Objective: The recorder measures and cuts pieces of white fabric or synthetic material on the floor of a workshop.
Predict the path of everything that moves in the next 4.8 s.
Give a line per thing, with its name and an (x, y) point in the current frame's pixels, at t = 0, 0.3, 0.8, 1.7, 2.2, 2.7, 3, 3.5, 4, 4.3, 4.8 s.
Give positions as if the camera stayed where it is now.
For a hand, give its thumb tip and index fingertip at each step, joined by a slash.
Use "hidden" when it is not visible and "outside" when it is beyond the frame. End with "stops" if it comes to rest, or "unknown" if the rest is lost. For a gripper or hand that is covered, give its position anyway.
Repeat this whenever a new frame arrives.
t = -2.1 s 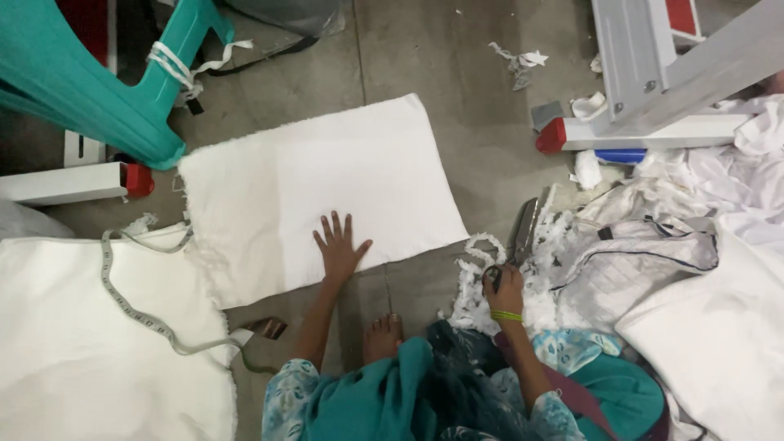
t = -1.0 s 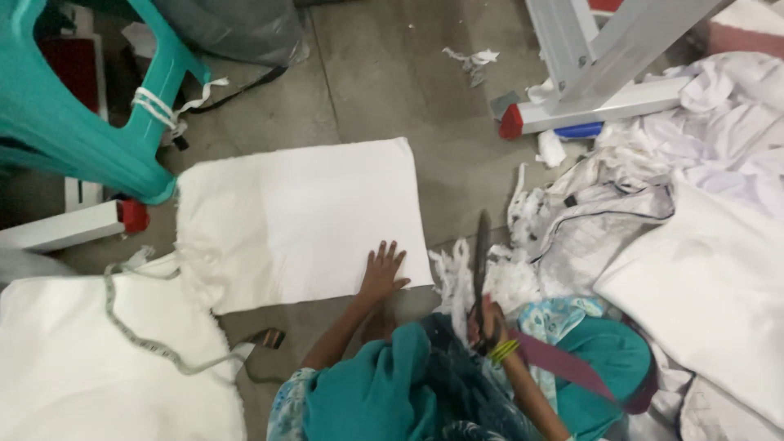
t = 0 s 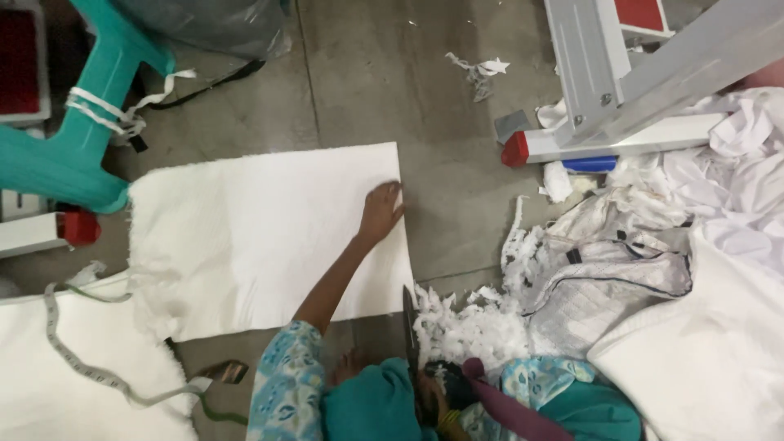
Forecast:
white folded fabric piece, trimmed: (270, 240) (280, 237) (277, 265) (280, 267) (280, 265) (280, 268) (286, 274) (285, 281) (298, 291) (294, 296) (293, 304)
large black scissors: (431, 351) (430, 355) (431, 381) (414, 372) (414, 377) (411, 378) (407, 379) (405, 378) (410, 357) (414, 364) (411, 340)
left hand: (406, 206)/(400, 185) (400, 305)/(404, 293) (394, 314)/(391, 309) (390, 312)/(387, 308) (395, 319)/(399, 311) (384, 319)/(392, 311) (382, 327)/(389, 319) (385, 336)/(391, 331) (386, 348)/(390, 345) (377, 355)/(381, 351) (364, 366)/(368, 361)

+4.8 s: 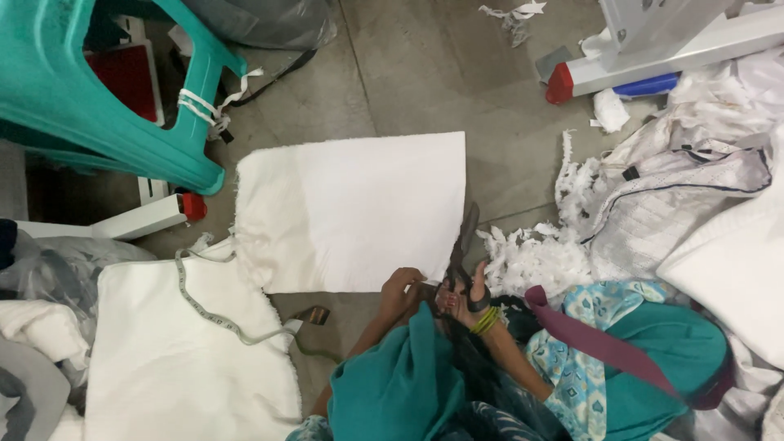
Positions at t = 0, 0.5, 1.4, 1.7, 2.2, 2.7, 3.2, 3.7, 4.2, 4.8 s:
white folded fabric piece, trimmed: (349, 213) (350, 221) (354, 222) (349, 221) (348, 225) (346, 225) (340, 228) (345, 230) (301, 238) (286, 188)
large black scissors: (461, 257) (462, 243) (467, 228) (462, 232) (469, 215) (473, 223) (466, 221) (476, 212) (503, 267) (491, 257)
left hand: (418, 284)/(421, 278) (402, 290)/(404, 284) (380, 295)/(383, 290) (366, 292)/(368, 286) (359, 302)/(360, 296) (346, 302)/(347, 295) (346, 309)/(346, 302) (342, 314)/(343, 306) (254, 265)/(223, 264) (277, 183)/(272, 177)
right hand: (482, 260)/(451, 284) (488, 246)/(453, 268) (487, 234)/(456, 252) (492, 238)/(446, 256) (494, 222)/(452, 239) (493, 238)/(457, 259) (488, 235)/(457, 260) (489, 220)/(472, 245) (507, 282)/(496, 295) (489, 266)/(483, 280)

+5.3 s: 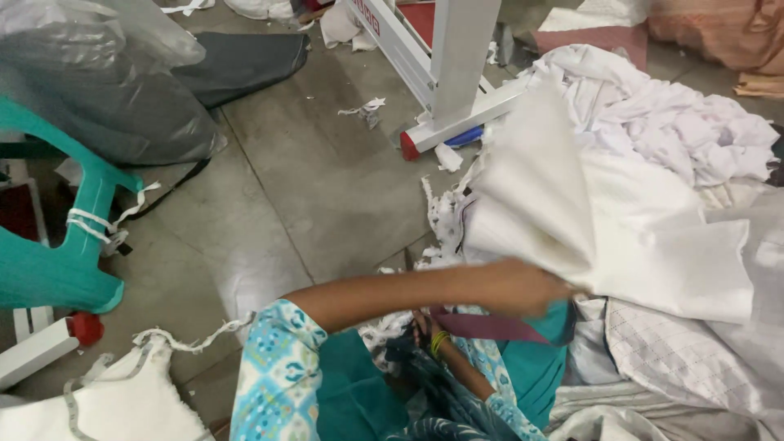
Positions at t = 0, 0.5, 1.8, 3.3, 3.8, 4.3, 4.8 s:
white folded fabric piece, trimmed: (539, 196) (598, 240) stops
large black scissors: (414, 300) (420, 297) (431, 308) stops
measuring tape: (74, 410) (74, 410) outside outside hidden hidden hidden
white folded fabric piece, frayed: (110, 404) (110, 404) (110, 404) outside (250, 262) (341, 323) (343, 332)
left hand: (526, 298)/(567, 279) (307, 281)/(303, 261) outside outside (301, 290)/(308, 275) (380, 331)/(388, 326) (392, 251)/(399, 239)
right hand: (415, 304)/(415, 321) (417, 305)/(417, 321) (418, 324)/(422, 338) (408, 327)/(415, 332) (423, 317)/(422, 321) (436, 325)/(436, 319) (444, 363)/(444, 354)

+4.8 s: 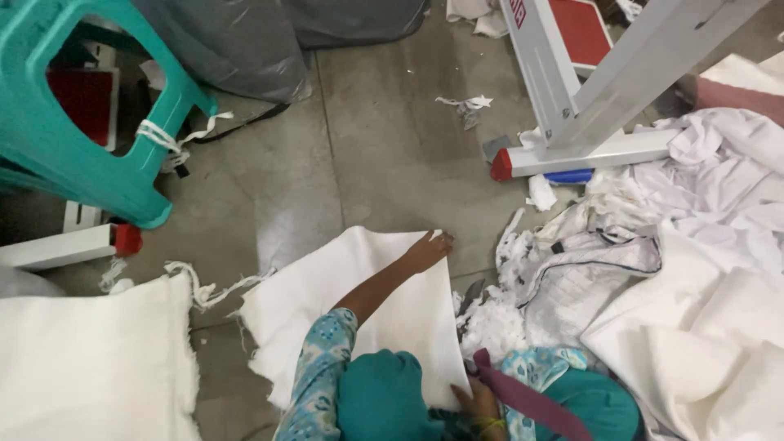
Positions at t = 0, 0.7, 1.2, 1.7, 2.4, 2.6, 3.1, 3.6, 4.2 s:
white folded fabric piece, frayed: (361, 312) (377, 319) (349, 273) (308, 48) (319, 209) (316, 208) (316, 210) (316, 184) (318, 175)
left hand: (439, 253)/(450, 243) (300, 209)/(303, 203) (70, 92)/(61, 71) unknown
right hand: (454, 383)/(457, 373) (536, 316)/(537, 308) unknown

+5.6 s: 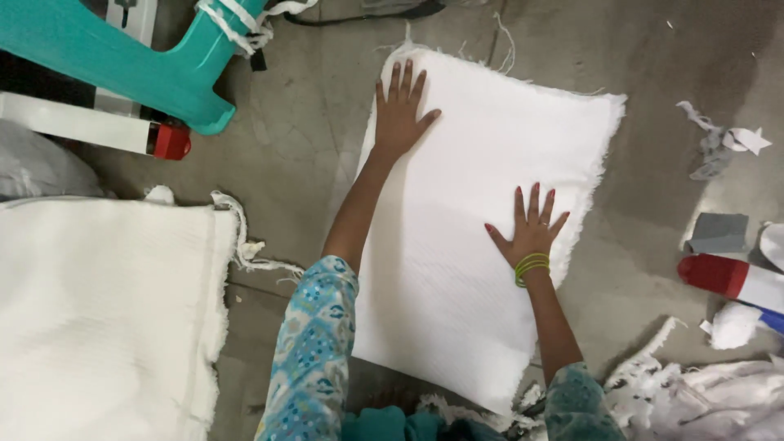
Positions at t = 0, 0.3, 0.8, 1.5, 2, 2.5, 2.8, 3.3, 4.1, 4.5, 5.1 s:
measuring tape: hidden hidden hidden hidden hidden (303, 418) (282, 395) (401, 346) (438, 346) (400, 344) (364, 297)
white folded fabric piece, frayed: (475, 227) (465, 232) (461, 197) stops
left hand: (438, 109)/(419, 71) (435, 133)/(420, 94) (395, 267)/(379, 237) (401, 287)/(379, 255) (396, 267)/(372, 237) (360, 316)/(344, 284) (320, 414)/(326, 390) (425, 374)/(433, 367) (433, 361)/(436, 354) (396, 339)/(381, 338) (341, 284)/(335, 279)
right hand: (487, 225)/(523, 186) (482, 224)/(521, 187) (475, 341)/(517, 326) (466, 345)/(507, 319) (458, 359)/(493, 337) (458, 377)/(479, 358) (457, 378)/(478, 359) (465, 378)/(487, 365) (497, 373)/(509, 371) (547, 346)/(544, 333) (532, 322)/(535, 319)

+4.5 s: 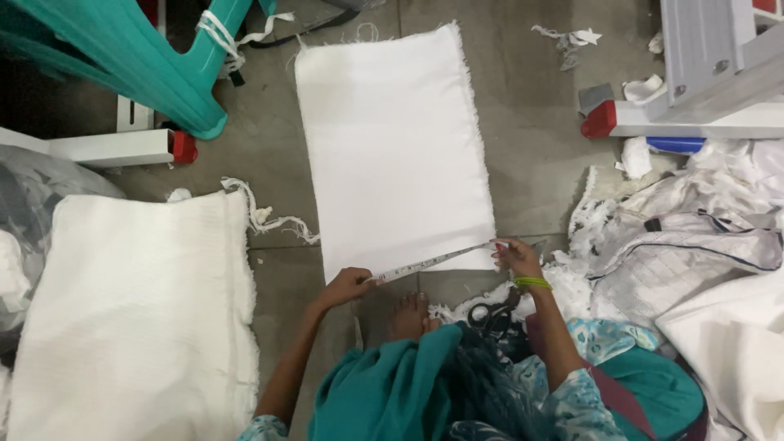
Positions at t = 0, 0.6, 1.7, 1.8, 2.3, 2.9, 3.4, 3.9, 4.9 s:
measuring tape: (382, 279) (342, 261) (343, 261) (342, 260) (340, 261) (226, 325) (209, 328) stops
left hand: (378, 281)/(367, 289) (320, 264)/(314, 265) (317, 263)/(310, 259) (317, 263)/(310, 259) (316, 265)/(309, 259) (255, 278)/(236, 270) (362, 233)/(334, 209) (363, 234)/(336, 208) (342, 148)/(320, 126)
right hand: (499, 249)/(493, 242) (483, 241)/(485, 239) (491, 241)/(494, 239) (491, 240)/(494, 239) (489, 240)/(492, 237) (421, 286)/(426, 251) (408, 249)/(414, 212) (413, 112)/(428, 84) (443, 55)/(459, 52)

